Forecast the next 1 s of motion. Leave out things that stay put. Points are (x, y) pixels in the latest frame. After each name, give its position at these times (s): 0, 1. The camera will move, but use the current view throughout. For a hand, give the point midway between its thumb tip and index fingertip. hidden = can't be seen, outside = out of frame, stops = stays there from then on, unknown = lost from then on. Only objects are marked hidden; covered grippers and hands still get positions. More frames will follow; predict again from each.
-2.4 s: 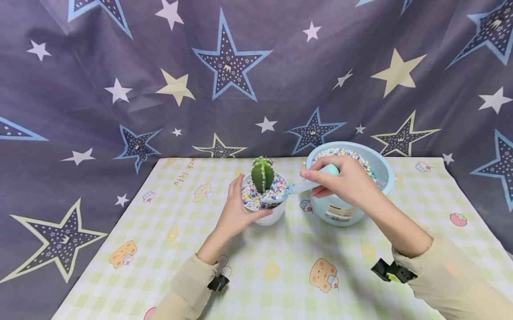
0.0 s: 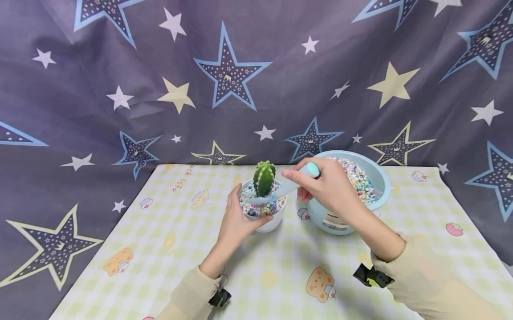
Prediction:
light blue plastic scoop: (284, 188) (362, 163)
right hand: (282, 175) (372, 143)

